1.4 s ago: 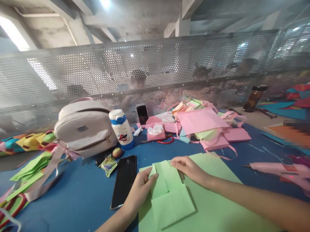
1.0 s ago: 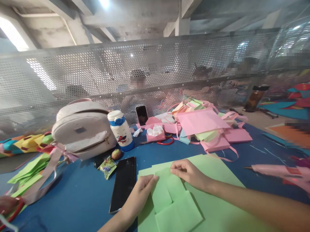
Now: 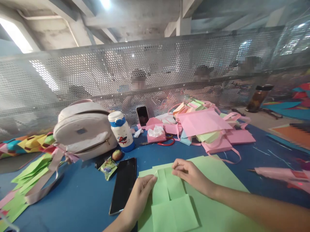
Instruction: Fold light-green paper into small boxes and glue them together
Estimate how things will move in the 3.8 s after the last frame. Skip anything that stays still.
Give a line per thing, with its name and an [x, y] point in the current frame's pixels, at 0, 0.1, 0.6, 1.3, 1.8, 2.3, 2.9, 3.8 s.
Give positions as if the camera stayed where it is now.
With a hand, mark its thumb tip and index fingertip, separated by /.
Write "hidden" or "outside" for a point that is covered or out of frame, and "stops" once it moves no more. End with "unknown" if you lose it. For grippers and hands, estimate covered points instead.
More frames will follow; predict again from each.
folded light-green paper: [172, 201] [173, 201] [177, 195] [180, 202] [182, 212] [181, 216] [181, 217] [179, 218]
left hand: [159, 175]/[150, 190] [160, 176]/[151, 191] [165, 180]/[166, 183] [167, 184]/[163, 197] [167, 187]/[157, 205] [168, 189]/[156, 205] [168, 190]/[156, 204] [168, 187]/[162, 204]
right hand: [171, 170]/[176, 173] [172, 171]/[177, 174] [172, 165]/[172, 167] [167, 175]/[165, 177] [169, 176]/[168, 181] [168, 183]/[168, 182] [169, 180]/[167, 185] [167, 188]/[168, 188]

